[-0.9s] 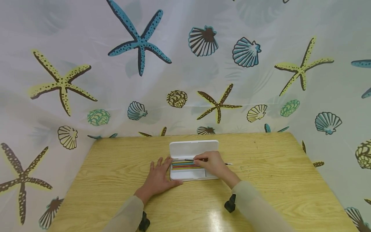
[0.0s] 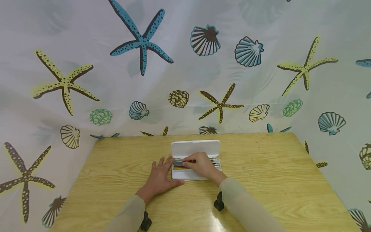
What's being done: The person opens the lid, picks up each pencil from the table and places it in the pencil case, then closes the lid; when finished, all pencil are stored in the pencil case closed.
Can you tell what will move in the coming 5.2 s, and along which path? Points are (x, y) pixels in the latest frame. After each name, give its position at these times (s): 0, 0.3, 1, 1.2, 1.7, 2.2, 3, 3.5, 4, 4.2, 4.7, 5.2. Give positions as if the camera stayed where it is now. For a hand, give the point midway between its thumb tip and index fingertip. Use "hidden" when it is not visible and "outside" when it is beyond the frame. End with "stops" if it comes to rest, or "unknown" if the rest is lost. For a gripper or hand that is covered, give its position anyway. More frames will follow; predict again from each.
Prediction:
right hand: (174, 158) (174, 158) (174, 158) (174, 158) (176, 153) (181, 142) (183, 138) (184, 144) (185, 155) (185, 158) (185, 163) (185, 166)

